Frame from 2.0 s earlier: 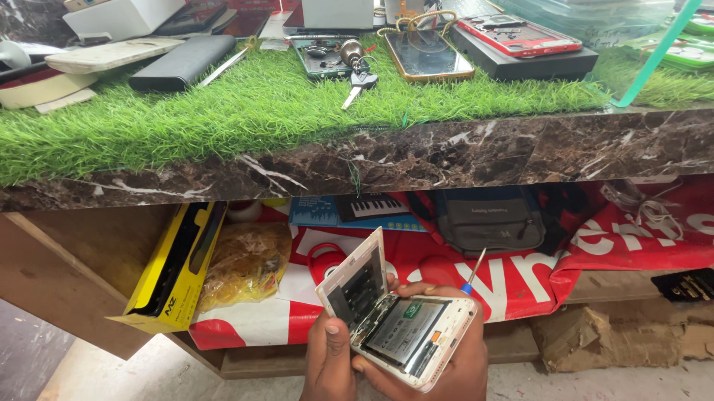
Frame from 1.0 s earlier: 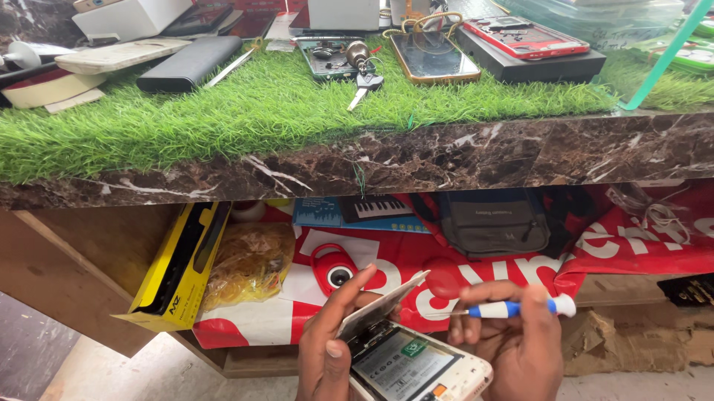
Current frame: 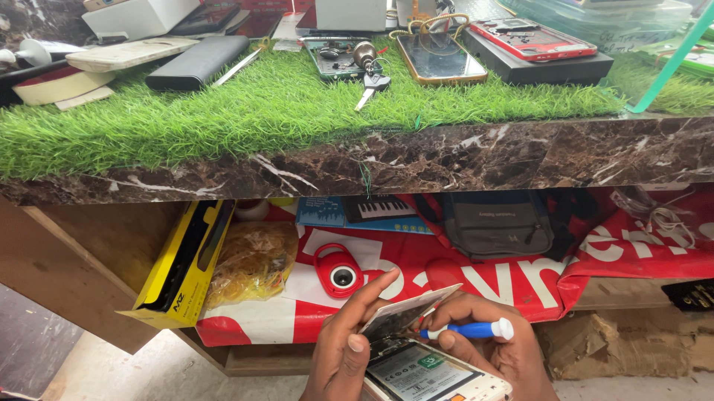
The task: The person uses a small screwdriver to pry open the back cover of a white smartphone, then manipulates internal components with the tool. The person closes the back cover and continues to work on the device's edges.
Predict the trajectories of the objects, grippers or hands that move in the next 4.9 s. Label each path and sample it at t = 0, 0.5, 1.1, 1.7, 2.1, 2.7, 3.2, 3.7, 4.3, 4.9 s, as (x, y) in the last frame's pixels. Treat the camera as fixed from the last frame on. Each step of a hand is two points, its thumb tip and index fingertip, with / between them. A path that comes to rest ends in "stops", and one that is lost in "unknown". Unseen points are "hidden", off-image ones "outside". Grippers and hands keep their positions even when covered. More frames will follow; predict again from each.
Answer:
blue and white screwdriver: (462, 331) (461, 331) (462, 335) (457, 333) (455, 333) (463, 330) (476, 320) (471, 328) stops
right hand: (441, 335)/(436, 333) (443, 335)/(435, 333) (438, 340)/(432, 334) (434, 341)/(429, 332) (433, 338)/(428, 332) (442, 330)/(434, 331) (462, 325)/(448, 323) (452, 332)/(442, 328) stops

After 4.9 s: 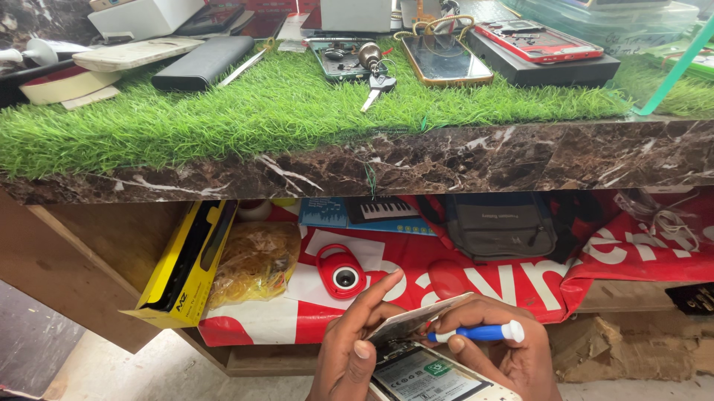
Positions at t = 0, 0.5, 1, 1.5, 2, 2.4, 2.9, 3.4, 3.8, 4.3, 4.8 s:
right hand: (451, 336)/(442, 333) (449, 340)/(440, 335) (447, 346)/(437, 339) (458, 359)/(443, 345) (459, 345)/(444, 337) (456, 352)/(441, 342) (452, 351)/(438, 340) (447, 351)/(434, 342) (447, 354)/(433, 348) (449, 344)/(435, 334) (449, 348)/(437, 339)

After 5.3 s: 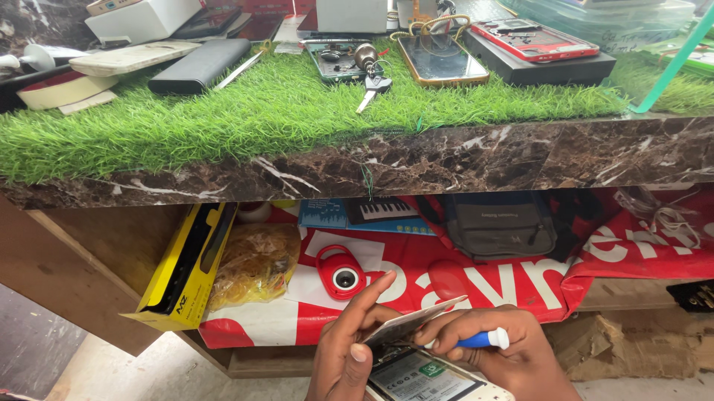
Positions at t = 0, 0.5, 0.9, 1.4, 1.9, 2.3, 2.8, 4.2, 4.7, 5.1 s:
white smartphone with rose-gold back cover: (422, 371) (418, 364) (409, 350) (416, 351) (410, 347) (410, 348) (414, 349) (411, 347) (411, 354) (413, 354)
blue and white screwdriver: (470, 341) (497, 300) (462, 336) hidden hidden hidden hidden hidden hidden hidden
left hand: (355, 343)/(385, 274) (351, 341)/(381, 271) (336, 338)/(369, 266) (342, 342)/(369, 263) (322, 323)/(358, 265) (318, 328)/(356, 264) (327, 328)/(356, 262) (327, 328)/(356, 261) (326, 337)/(354, 262) (322, 339)/(355, 263)
right hand: (450, 355)/(444, 349) (493, 307)/(482, 296) (436, 365)/(424, 316) (416, 349)/(421, 310) (415, 348)/(422, 313) (410, 351)/(422, 312) (418, 345)/(422, 311) (414, 346)/(421, 309) (411, 357)/(421, 316) (410, 352)/(423, 319)

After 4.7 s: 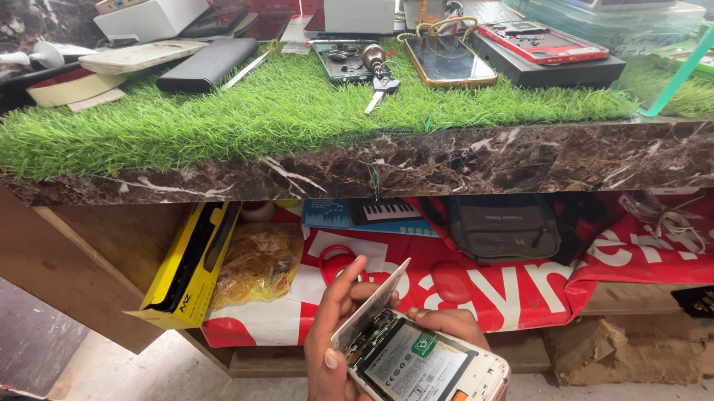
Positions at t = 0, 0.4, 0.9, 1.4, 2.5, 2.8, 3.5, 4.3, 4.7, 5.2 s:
white smartphone with rose-gold back cover: (415, 356) (416, 357) (421, 349) (423, 311) (434, 316) (436, 318) (439, 326) (418, 300) (425, 306) (365, 291)
blue and white screwdriver: hidden hidden hidden (451, 361) hidden hidden hidden (473, 342) (476, 340) (441, 363)
left hand: (330, 337)/(358, 263) (326, 339)/(359, 264) (340, 346)/(361, 265) (399, 342)/(366, 260) (424, 362)/(375, 262) (427, 366)/(378, 263) (434, 374)/(394, 280) (427, 345)/(376, 263) (439, 358)/(377, 262) (357, 301)/(340, 253)
right hand: (415, 359)/(425, 318) (414, 354)/(426, 321) (431, 344)/(426, 299) (416, 359)/(427, 304) (433, 363)/(436, 300) (425, 361)/(426, 270) (437, 316)/(417, 271) (480, 300)/(450, 290) (471, 300)/(451, 301) (417, 315)/(415, 358)

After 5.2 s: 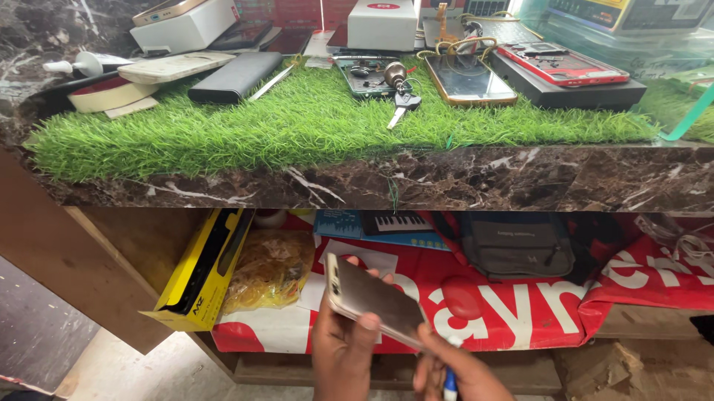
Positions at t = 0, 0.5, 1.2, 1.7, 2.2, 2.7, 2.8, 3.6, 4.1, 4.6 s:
white smartphone with rose-gold back cover: (376, 302) (390, 332) (406, 347) (407, 347) (411, 348) (418, 340) (418, 340) (424, 329) (429, 332) (434, 333)
blue and white screwdriver: (450, 379) (514, 350) (539, 325) (503, 341) (499, 339) (514, 335) (515, 335) (482, 333) (477, 337) (476, 345)
left hand: (369, 312)/(353, 263) (340, 295)/(408, 287) (358, 325)/(430, 314) (363, 355)/(427, 334) (371, 358)/(432, 330) (386, 361)/(433, 326) (388, 359)/(433, 326) (431, 380)/(426, 306) (443, 376)/(424, 302) (445, 379)/(428, 307)
right hand: (427, 329)/(424, 372) (548, 296)/(508, 327) (524, 311)/(506, 302) (453, 334)/(466, 306) (449, 336)/(464, 306) (489, 304)/(467, 303) (495, 304)/(469, 304) (430, 346)/(459, 281) (440, 353)/(453, 291) (449, 355)/(445, 293)

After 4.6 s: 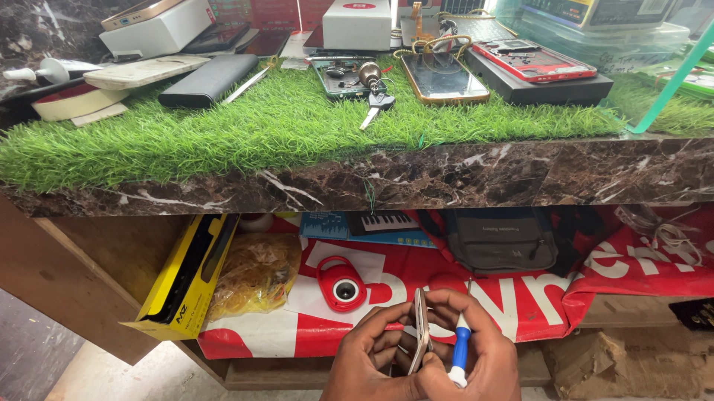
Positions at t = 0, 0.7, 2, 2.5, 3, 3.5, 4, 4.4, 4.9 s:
blue and white screwdriver: (461, 342) (463, 332) (465, 342) (465, 341) (465, 344) (463, 344) (467, 326) (465, 326) (462, 336)
right hand: (434, 353)/(430, 291) (420, 343)/(429, 288) (433, 348)/(433, 297) (443, 352)/(436, 298) (448, 355)/(438, 301) (442, 352)/(432, 301) (421, 349)/(430, 286) (427, 354)/(427, 292) (431, 352)/(422, 293)

